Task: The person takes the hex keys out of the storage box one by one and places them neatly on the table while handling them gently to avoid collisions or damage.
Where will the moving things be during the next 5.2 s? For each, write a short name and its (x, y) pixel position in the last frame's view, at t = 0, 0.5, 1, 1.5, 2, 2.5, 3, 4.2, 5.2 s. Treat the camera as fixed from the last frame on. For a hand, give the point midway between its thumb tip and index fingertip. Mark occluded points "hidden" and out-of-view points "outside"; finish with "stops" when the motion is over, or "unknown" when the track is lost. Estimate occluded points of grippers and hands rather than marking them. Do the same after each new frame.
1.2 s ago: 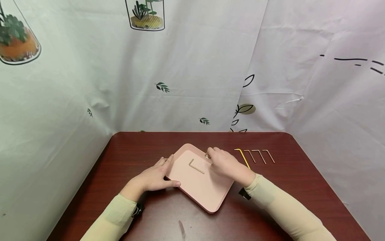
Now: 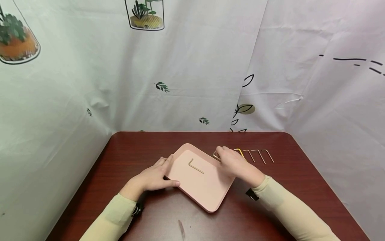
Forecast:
small metal hex key: (217, 157) (220, 156) (222, 156) (226, 156) (229, 156) (233, 156) (236, 156) (245, 155) (252, 154)
right hand: (217, 161) (220, 161) (224, 161) (228, 161) (231, 160) (235, 160) (237, 161) (246, 160) (254, 159)

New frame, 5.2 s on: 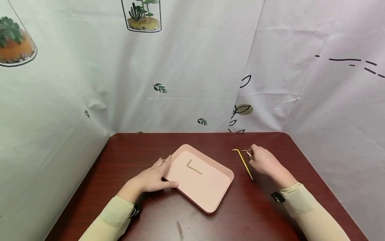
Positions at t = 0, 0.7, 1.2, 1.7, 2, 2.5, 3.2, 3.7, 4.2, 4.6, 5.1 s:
small metal hex key: (250, 155) (254, 154) (257, 153) (260, 153) (263, 152) (265, 151) (269, 151) (271, 151) (272, 151) stops
right hand: (251, 159) (256, 159) (260, 158) (262, 157) (265, 156) (268, 155) (271, 156) (273, 156) (274, 156) stops

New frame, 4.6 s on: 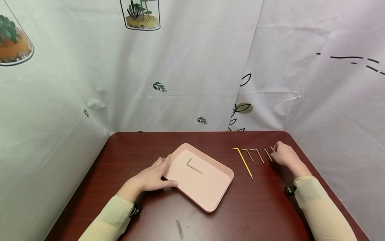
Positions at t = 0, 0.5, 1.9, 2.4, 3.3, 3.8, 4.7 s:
small metal hex key: (273, 150) (275, 151) (276, 153) (276, 153) (276, 152) (276, 152) (279, 156)

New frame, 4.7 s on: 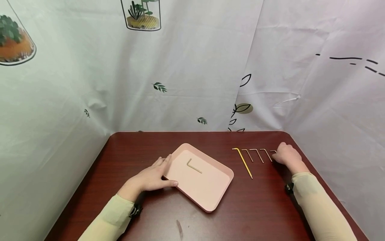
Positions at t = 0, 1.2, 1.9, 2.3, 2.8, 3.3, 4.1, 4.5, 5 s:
right hand: (280, 155) (269, 152) (261, 150) (258, 150) (252, 150) (246, 151) (238, 154) (234, 153) (229, 154)

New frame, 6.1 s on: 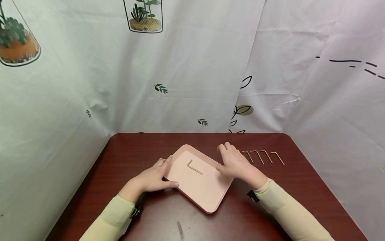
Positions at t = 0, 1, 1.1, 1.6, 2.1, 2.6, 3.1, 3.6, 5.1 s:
right hand: (218, 160) (207, 164) (206, 164) (200, 167) (196, 167) (194, 167) (191, 168) stops

